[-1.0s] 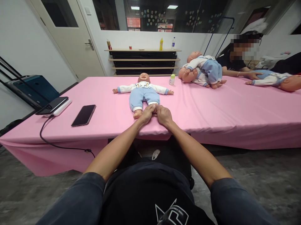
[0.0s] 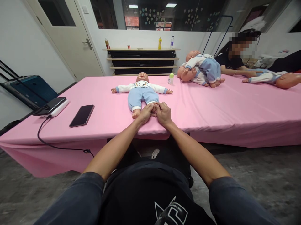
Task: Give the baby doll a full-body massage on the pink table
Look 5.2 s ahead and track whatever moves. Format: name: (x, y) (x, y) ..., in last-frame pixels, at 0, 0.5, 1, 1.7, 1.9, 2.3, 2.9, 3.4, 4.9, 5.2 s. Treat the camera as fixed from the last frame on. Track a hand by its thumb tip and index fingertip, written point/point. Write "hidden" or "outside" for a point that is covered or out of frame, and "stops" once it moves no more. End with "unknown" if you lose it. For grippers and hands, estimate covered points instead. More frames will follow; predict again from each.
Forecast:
left hand: (155, 104)/(157, 104) (154, 103)/(156, 103) (155, 107)/(156, 102) (142, 116)/(136, 112) (141, 115)/(137, 111) (135, 110)/(137, 107) (135, 109)/(136, 102) (137, 111)/(138, 102) (136, 108)/(138, 102) (136, 108)/(139, 102)
right hand: (157, 105)/(155, 103) (158, 106)/(154, 101) (156, 106)/(156, 102) (153, 110)/(156, 110) (153, 110)/(153, 108) (133, 110)/(131, 106) (136, 106)/(139, 104) (134, 108)/(134, 101) (135, 107)/(133, 103) (136, 106)/(133, 102)

